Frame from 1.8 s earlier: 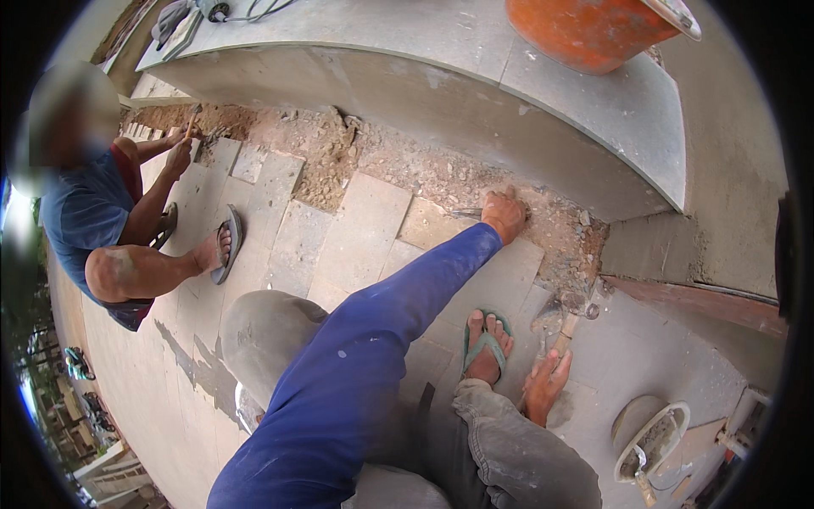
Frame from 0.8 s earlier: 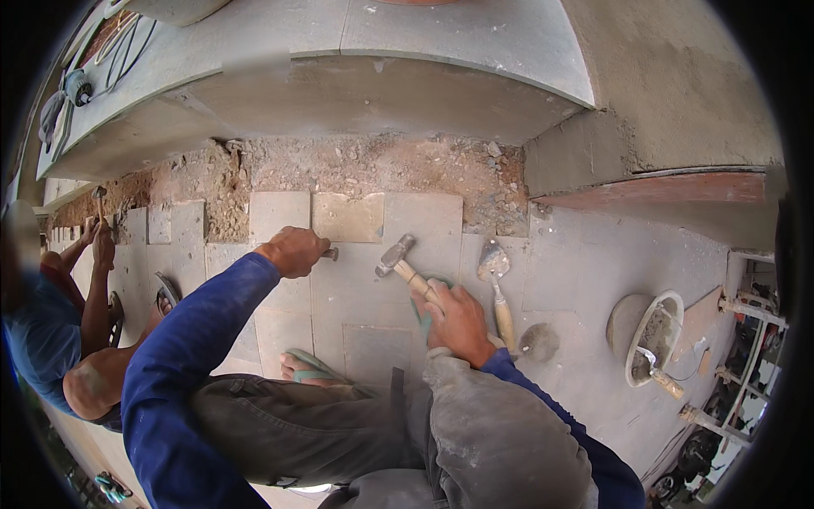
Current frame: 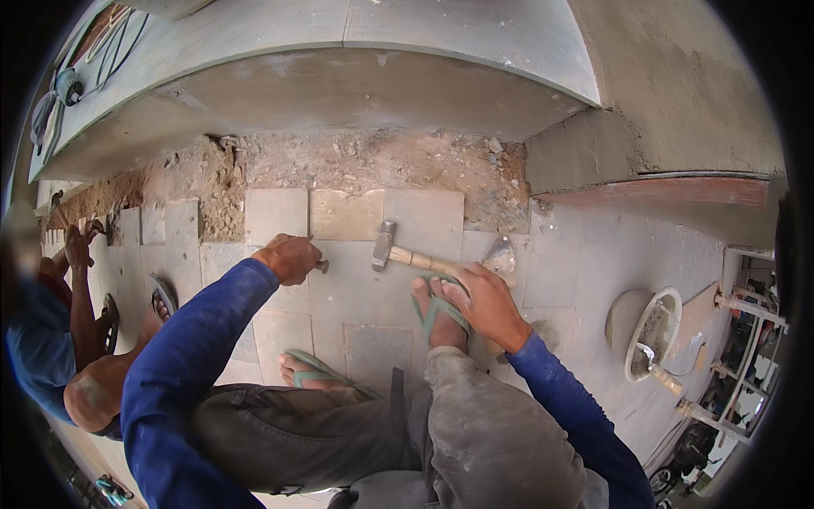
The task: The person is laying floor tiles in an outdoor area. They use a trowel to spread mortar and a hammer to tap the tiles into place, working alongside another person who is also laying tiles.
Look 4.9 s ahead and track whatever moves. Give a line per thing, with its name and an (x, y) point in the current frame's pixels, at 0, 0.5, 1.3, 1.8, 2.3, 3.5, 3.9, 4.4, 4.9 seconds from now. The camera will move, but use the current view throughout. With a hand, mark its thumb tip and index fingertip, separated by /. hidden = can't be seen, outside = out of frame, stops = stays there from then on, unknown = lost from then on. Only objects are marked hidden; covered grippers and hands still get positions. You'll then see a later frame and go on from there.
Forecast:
wooden-handled hammer: (424, 262) (463, 271) (463, 271) (463, 271) (424, 259) (415, 235) (357, 228) (366, 228) (382, 212)
steel chisel: (319, 265) (324, 259) (319, 256) (321, 241) (338, 199) (395, 168) stops
left hand: (300, 271)/(313, 265) (304, 264)/(318, 260) (303, 257)/(318, 257) (304, 244)/(319, 243) (331, 201)/(338, 197) (380, 165)/(385, 169) (392, 184)/(393, 168) (398, 182)/(398, 171) (402, 174)/(395, 165)
right hand: (449, 285)/(453, 259) (354, 177)/(381, 152) (359, 175)/(396, 150) (391, 228)/(402, 210) (423, 270)/(431, 254) (411, 252)/(423, 226) (375, 235)/(360, 206) (375, 230)/(347, 208) (378, 224)/(353, 203)

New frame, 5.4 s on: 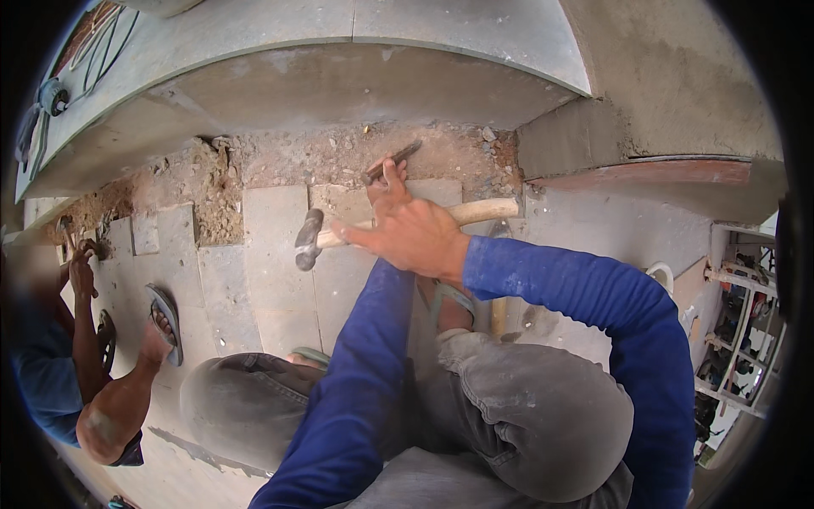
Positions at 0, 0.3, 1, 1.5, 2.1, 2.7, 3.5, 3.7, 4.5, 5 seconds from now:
wooden-handled hammer: (369, 232) (377, 229) (373, 197) (364, 231) (374, 215) (385, 199) (383, 207) (387, 194) (409, 187) (410, 230)
steel chisel: (392, 162) (397, 162) (372, 158) (392, 158) (393, 154) (398, 152) (398, 153) (398, 149) (412, 148) (400, 146)
left hand: (385, 168)/(382, 159) (398, 170)/(391, 162) (386, 165)/(372, 161) (400, 177)/(389, 164) (382, 167)/(370, 157) (383, 166)/(374, 160) (386, 156)/(371, 147) (384, 159)/(368, 148) (406, 162)/(397, 154) (391, 148)/(390, 147)
right hand: (376, 231)/(349, 212) (394, 226)/(354, 205) (375, 209)/(342, 186) (380, 223)/(349, 194) (380, 209)/(345, 186) (393, 197)/(365, 172) (394, 205)/(364, 180) (382, 203)/(352, 178) (393, 196)/(366, 170) (401, 244)/(383, 208)

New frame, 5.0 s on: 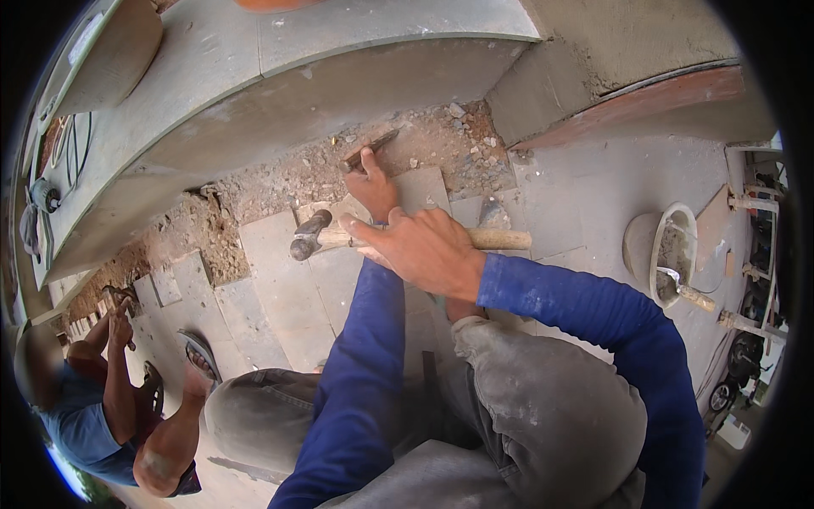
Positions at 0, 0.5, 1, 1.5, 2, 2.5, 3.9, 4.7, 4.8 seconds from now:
wooden-handled hammer: (375, 237) (518, 229) (513, 213) (497, 156) (494, 140) (536, 211) (572, 259) stops
steel chisel: (371, 148) (412, 144) (417, 133) (426, 118) (415, 117) (374, 125) (285, 184) stops
pointed trowel with wooden handle: (495, 219) (495, 219) (495, 219) (495, 219) (495, 219) (495, 219) (437, 175) (458, 161) (459, 160)
left hand: (366, 151)/(366, 150) (437, 171)/(448, 156) (442, 158)/(452, 144) (441, 123)/(448, 108) (438, 121)/(445, 107) (379, 134)/(381, 121) (399, 221)/(379, 203) (483, 253)/(489, 221) (482, 256)/(489, 221)
right hand: (380, 249)/(355, 218) (513, 232)/(509, 233) (513, 206)/(501, 219) (496, 146)/(493, 153) (494, 135)/(498, 145) (528, 216)/(537, 210) (456, 199)/(461, 179) (453, 183)/(458, 167) (454, 188)/(460, 171)

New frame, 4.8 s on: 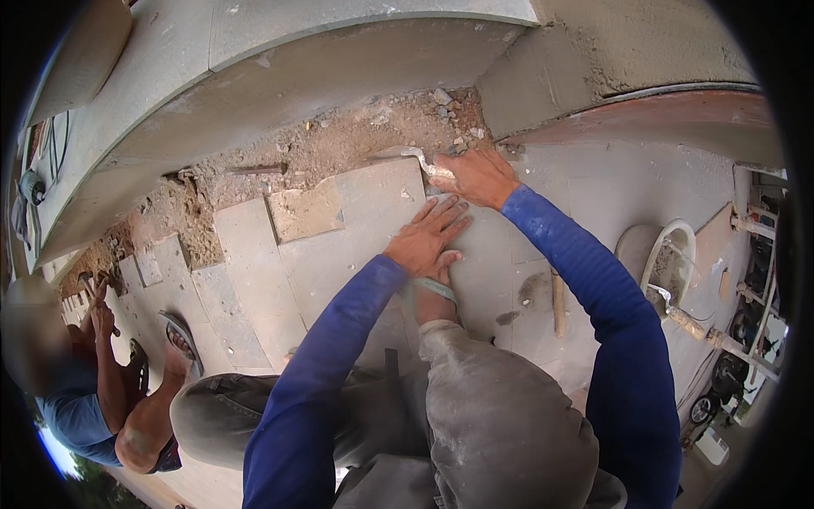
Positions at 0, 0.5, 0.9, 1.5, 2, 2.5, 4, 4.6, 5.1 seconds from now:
pointed trowel with wooden handle: (424, 163) (475, 202) (477, 164) (445, 144) (462, 162) (467, 145) (386, 153) (380, 157) (349, 162)
left hand: (460, 256)/(471, 219) (356, 159)/(328, 132) (322, 148)/(298, 139) (322, 141)/(307, 131) (318, 141)/(303, 127) (327, 141)/(307, 129) (299, 150)/(296, 137) (302, 154)/(296, 140) (294, 153)/(288, 140)
right hand: (434, 181)/(443, 163) (476, 231)/(488, 215) (444, 193)/(468, 179) (409, 176)/(437, 162) (416, 191)/(444, 176) (435, 179)/(458, 163) (365, 196)/(386, 171) (363, 197)/(376, 179) (340, 204)/(351, 189)

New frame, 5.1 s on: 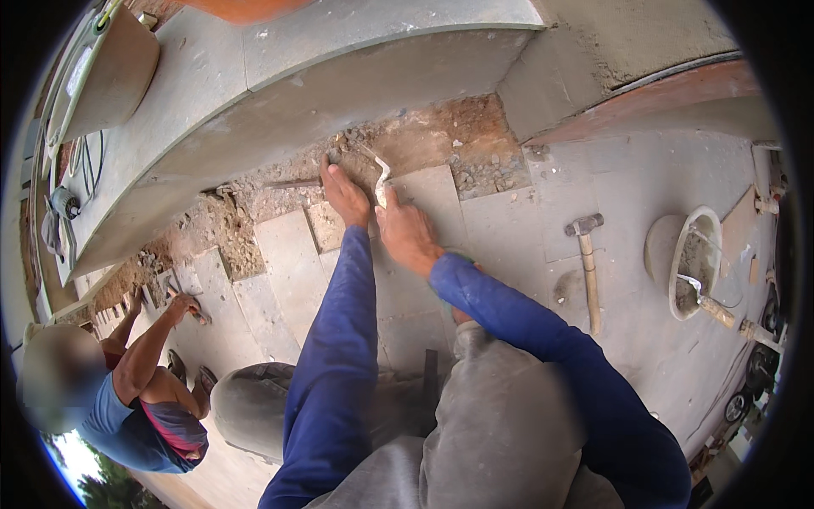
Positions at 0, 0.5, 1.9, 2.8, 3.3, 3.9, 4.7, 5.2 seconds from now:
pointed trowel with wooden handle: (384, 172) (512, 197) (531, 175) (568, 259) (576, 257) (564, 261) (477, 151) (476, 152)
left hand: (331, 165)/(324, 155) (423, 183)/(414, 151) (429, 165)/(423, 144) (454, 170)/(448, 123) (448, 171)/(438, 128) (475, 187)/(474, 146) (348, 157)/(323, 146) (308, 186)/(287, 187)
right hand: (378, 212)/(388, 198) (515, 230)/(518, 209) (545, 195)/(543, 180) (564, 284)/(571, 269) (570, 284)/(577, 270) (561, 288)/(567, 274) (451, 183)/(471, 163) (441, 180)/(465, 165)

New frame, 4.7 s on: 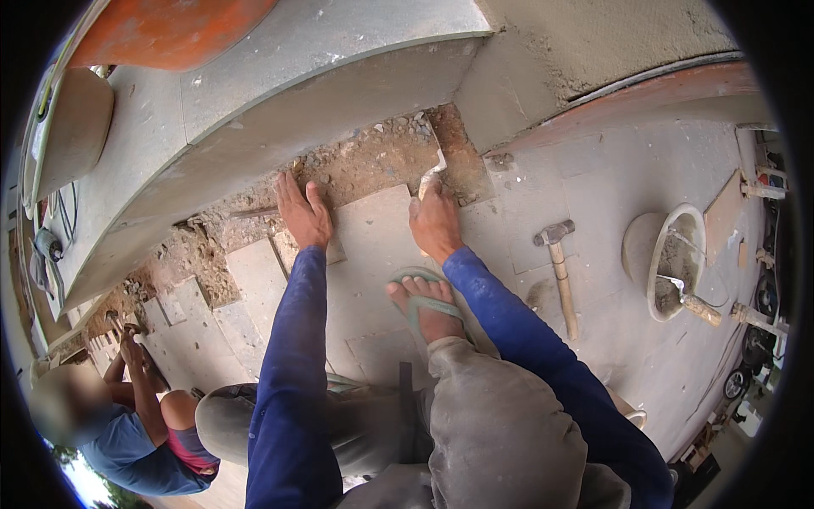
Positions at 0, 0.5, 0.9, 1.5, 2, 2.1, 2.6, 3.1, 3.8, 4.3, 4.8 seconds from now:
steel chisel: (254, 213) (254, 213) (254, 213) (254, 210) (240, 213) (224, 225) (156, 124) (191, 92) (204, 70) stops
pointed trowel with wooden handle: (440, 165) (439, 167) (372, 194) (376, 196) (396, 184) (438, 171) (378, 191) (344, 205) (354, 150) (330, 146) (329, 157)
left hand: (311, 182)/(287, 172) (276, 213)/(257, 213) (304, 206)/(284, 198) (275, 215)/(274, 200) (241, 234)/(264, 204) (227, 245)/(253, 213) (147, 150)/(167, 113) (166, 108)/(163, 86) (266, 290)/(265, 286) (312, 231)/(286, 232) (297, 186)/(283, 189)
right hand: (414, 201)/(435, 179) (405, 198)/(429, 181) (356, 233)/(381, 207) (357, 233)/(379, 207) (371, 226)/(396, 196) (401, 203)/(421, 187) (357, 238)/(376, 207) (337, 252)/(349, 216) (376, 172)/(369, 151) (349, 161)/(347, 143) (343, 169)/(349, 157)

